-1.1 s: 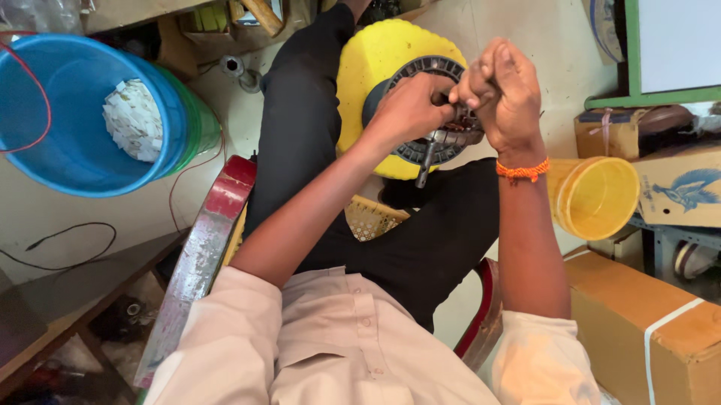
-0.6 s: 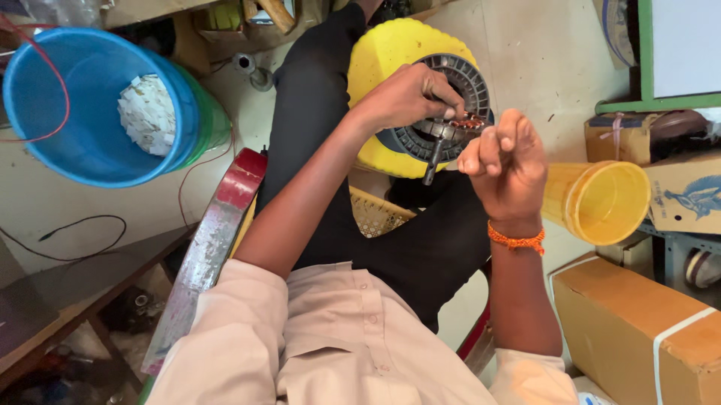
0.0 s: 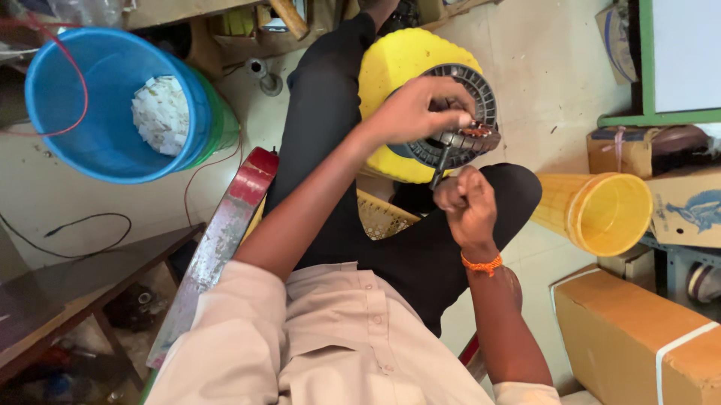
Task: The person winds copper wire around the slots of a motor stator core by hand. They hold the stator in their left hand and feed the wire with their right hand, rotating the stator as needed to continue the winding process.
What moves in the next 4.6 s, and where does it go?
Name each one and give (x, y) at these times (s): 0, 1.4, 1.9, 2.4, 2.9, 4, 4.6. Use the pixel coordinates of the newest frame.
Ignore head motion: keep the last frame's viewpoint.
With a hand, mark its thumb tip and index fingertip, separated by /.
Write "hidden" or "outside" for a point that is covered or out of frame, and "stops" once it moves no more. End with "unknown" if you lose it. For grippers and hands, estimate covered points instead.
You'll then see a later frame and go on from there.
metal motor stator with shaft: (464, 136) (464, 138) (467, 133) (461, 136) (454, 134) stops
thin copper wire: (474, 139) (489, 128) (488, 115) (482, 118) (474, 126) (477, 130) (479, 124)
left hand: (469, 123)/(473, 112) (460, 150)/(469, 123) (470, 160)/(465, 122) (468, 117)/(475, 108) (449, 122)/(459, 115) (441, 148)/(448, 125) (441, 151)/(450, 126)
right hand: (483, 175)/(466, 191) (591, 116)/(559, 134) (576, 14)/(547, 34) (544, 20)/(521, 42) (522, 137)/(497, 143) (564, 113)/(531, 124) (551, 59)/(526, 81)

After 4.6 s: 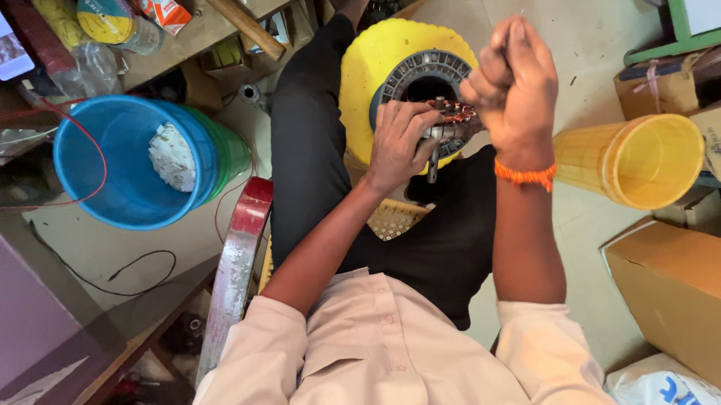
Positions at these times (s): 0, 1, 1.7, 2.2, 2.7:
left hand: (436, 141)/(437, 116) (435, 113)/(443, 102) (444, 140)/(442, 109) stops
right hand: (526, 24)/(504, 54) (498, 71)/(473, 91) (523, 159)/(500, 162) (542, 77)/(510, 97) (495, 24)/(477, 48)

